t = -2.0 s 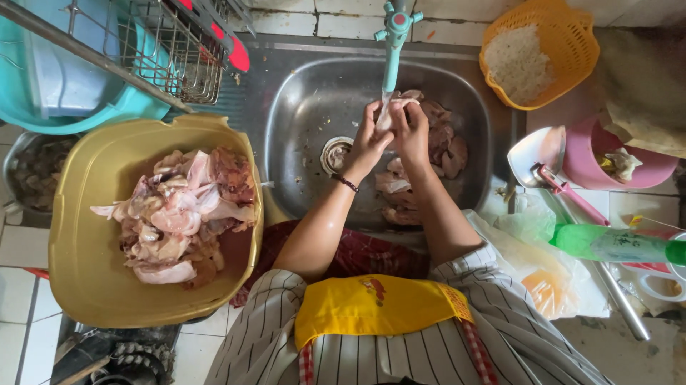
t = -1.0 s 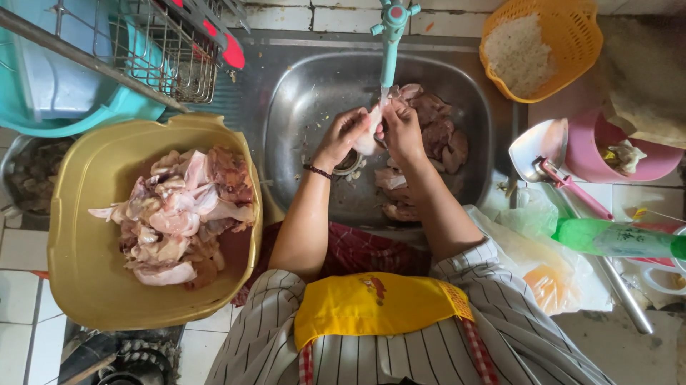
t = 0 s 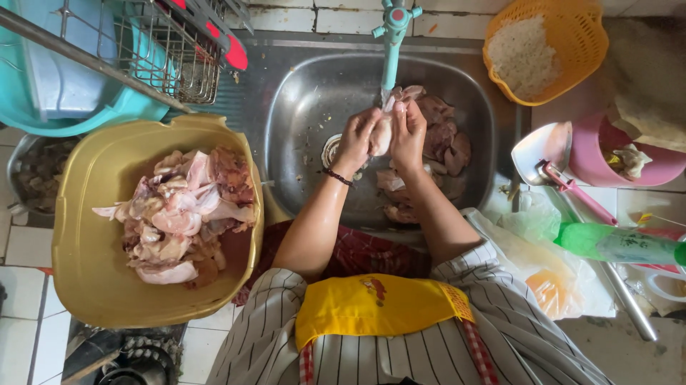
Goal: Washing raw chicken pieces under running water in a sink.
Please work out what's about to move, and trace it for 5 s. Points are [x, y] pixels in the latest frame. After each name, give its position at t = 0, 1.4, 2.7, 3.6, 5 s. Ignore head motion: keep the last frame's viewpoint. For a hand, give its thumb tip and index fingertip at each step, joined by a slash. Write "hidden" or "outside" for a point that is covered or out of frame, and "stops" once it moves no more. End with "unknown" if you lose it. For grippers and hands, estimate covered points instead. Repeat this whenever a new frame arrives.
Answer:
plump pale raw chicken piece: [382, 132] [361, 127] [365, 114] [374, 110] [381, 121]
left hand: [378, 109]/[379, 134] [350, 98]/[355, 110] [351, 100]/[356, 95] [352, 99]/[365, 102] [374, 105]/[375, 114]
right hand: [397, 99]/[388, 114] [370, 111]/[380, 114] [375, 106]/[378, 112] [376, 103]/[387, 94] [411, 90]/[390, 93]

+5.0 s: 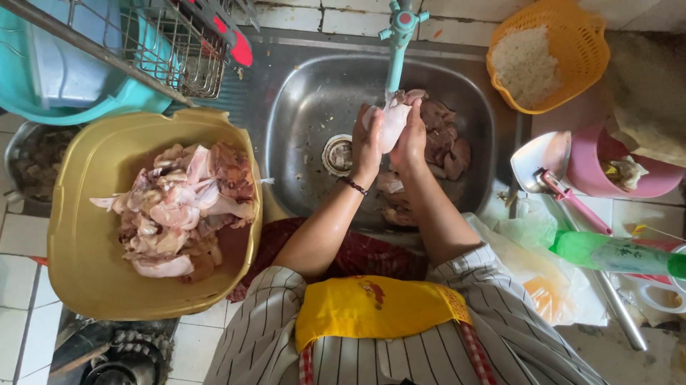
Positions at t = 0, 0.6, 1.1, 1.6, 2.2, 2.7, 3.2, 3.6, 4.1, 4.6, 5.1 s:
plump pale raw chicken piece: [390, 125] [382, 128] [383, 120] [317, 136] [212, 273] stops
raw chicken drumstick: hidden hidden hidden [401, 130] [377, 117] [382, 127] [386, 132] [384, 133] [378, 128] [374, 129] [374, 138]
left hand: [383, 108]/[384, 118] [365, 106]/[378, 121] [378, 109]/[382, 118] [315, 112]/[305, 116] [341, 113]/[339, 110] [384, 151]/[387, 133] [373, 148]/[375, 145] [386, 145]/[383, 145] [370, 148]/[369, 130] [379, 154]/[372, 150] [361, 125]/[380, 154]
right hand: [420, 94]/[398, 97] [401, 102]/[382, 112] [388, 106]/[380, 113] [395, 134]/[410, 133] [370, 100]/[371, 85] [393, 100]/[382, 111] [414, 101]/[391, 111] [399, 110]/[389, 123] [399, 111]/[397, 105] [376, 123]/[381, 102] [356, 134]/[366, 116]

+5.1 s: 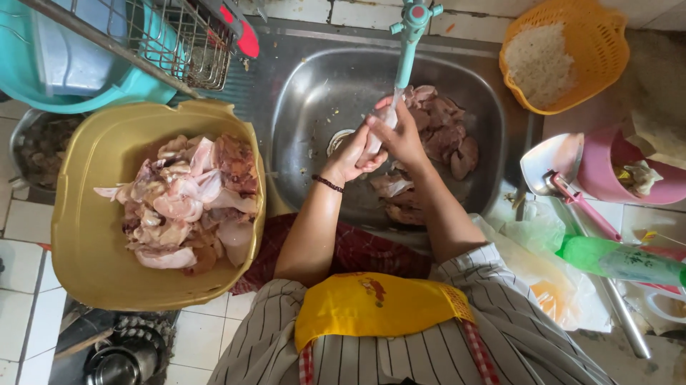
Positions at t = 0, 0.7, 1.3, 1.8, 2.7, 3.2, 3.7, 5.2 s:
raw chicken drumstick: [382, 126] [389, 132] [396, 115] [400, 104] [384, 133] [385, 125] [299, 105] [176, 129]
raw chicken piece with loose skin: hidden hidden hidden hidden hidden hidden [386, 151] [371, 124]
left hand: [370, 113]/[387, 142] [375, 113]/[391, 150] [377, 109]/[385, 102] [388, 142]/[388, 110] [371, 148]/[383, 137] [379, 123]/[381, 132] [300, 123]/[316, 118] [371, 125]/[371, 106]
right hand: [364, 122]/[375, 104] [405, 95]/[395, 115] [418, 93]/[410, 95] [391, 103]/[396, 94] [410, 96]/[394, 116] [390, 102]/[400, 88] [385, 156]/[385, 148] [367, 116]/[376, 112]

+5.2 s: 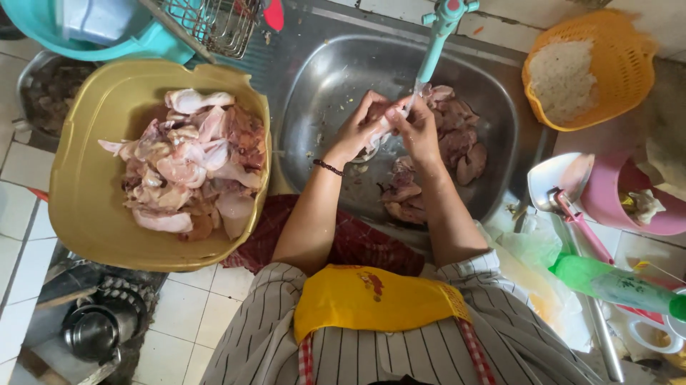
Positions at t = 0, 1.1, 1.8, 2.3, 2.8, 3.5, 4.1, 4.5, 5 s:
raw chicken piece with loose skin: [386, 122] [392, 128] [401, 135] [401, 130] [400, 131] [394, 125] [376, 121] [382, 121] [382, 128]
left hand: [385, 123]/[387, 103] [399, 133]/[392, 113] [393, 148]/[400, 119] [402, 127]/[397, 120] [400, 126]/[395, 126] [380, 107]/[383, 108] [389, 114]/[388, 89] [392, 120]/[392, 90] [384, 135]/[384, 107]
right hand: [383, 113]/[392, 110] [397, 108]/[397, 112] [418, 102]/[409, 104] [420, 101]/[411, 100] [419, 98]/[413, 99] [411, 91]/[404, 99] [394, 104]/[403, 99] [401, 100]/[404, 102] [394, 98]/[395, 107]

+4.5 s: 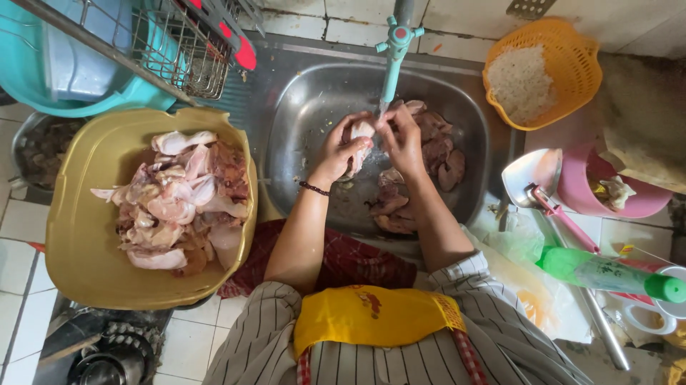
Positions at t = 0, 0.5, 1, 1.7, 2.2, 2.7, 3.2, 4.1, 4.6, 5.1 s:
raw chicken piece with loose skin: [360, 142] [363, 149] [363, 152] [377, 146] [351, 130] [358, 143] stops
left hand: [369, 141]/[367, 113] [365, 155]/[362, 129] [371, 151]/[368, 140] [372, 148]/[366, 136] [339, 123]/[335, 126] [352, 128]/[347, 130] [348, 122]/[347, 130] [345, 121]/[343, 122] [341, 121]/[339, 120] [364, 141]/[357, 140]
right hand: [375, 122]/[379, 123] [370, 120]/[372, 128] [362, 130]/[368, 132] [380, 121]/[380, 125] [360, 135]/[362, 140] [372, 124]/[371, 122] [355, 129]/[358, 119] [361, 129]/[365, 124] [353, 133]/[364, 120] [363, 124]/[367, 128]

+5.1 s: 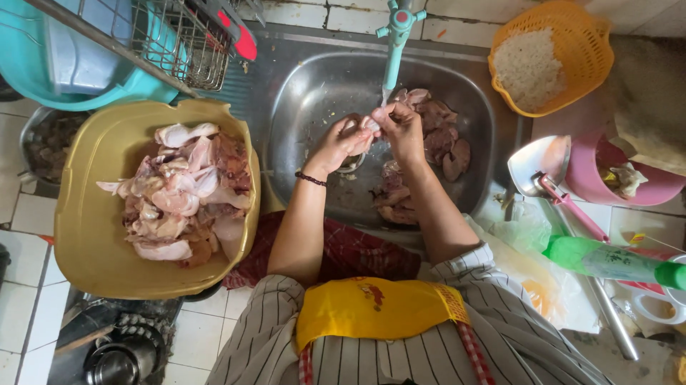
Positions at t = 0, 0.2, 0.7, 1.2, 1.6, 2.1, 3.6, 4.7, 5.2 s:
raw chicken piece with loose skin: [366, 128] [362, 129] [354, 130] [177, 126] stops
rounded pink raw chicken piece: [393, 169] [393, 169] [393, 169] [366, 139] [369, 115] [373, 122] [379, 114] [371, 126] [223, 179]
small reddish raw chicken piece: hidden hidden [376, 183] [376, 183] [376, 183] [376, 183] [376, 183] [376, 183] [350, 178]
left hand: [372, 130]/[364, 129] [366, 126]/[361, 130] [346, 128]/[354, 122] [255, 132]/[249, 105] [365, 106]/[365, 100] [375, 110]/[375, 115] [363, 107]/[361, 103] [369, 116]/[367, 114] [283, 113]/[304, 89]
right hand: [370, 112]/[374, 116] [374, 112]/[374, 113] [382, 120]/[383, 122] [378, 125]/[372, 121] [378, 94]/[375, 107] [382, 96]/[380, 100] [402, 99]/[389, 102] [388, 108]/[383, 124] [358, 162]/[356, 164]

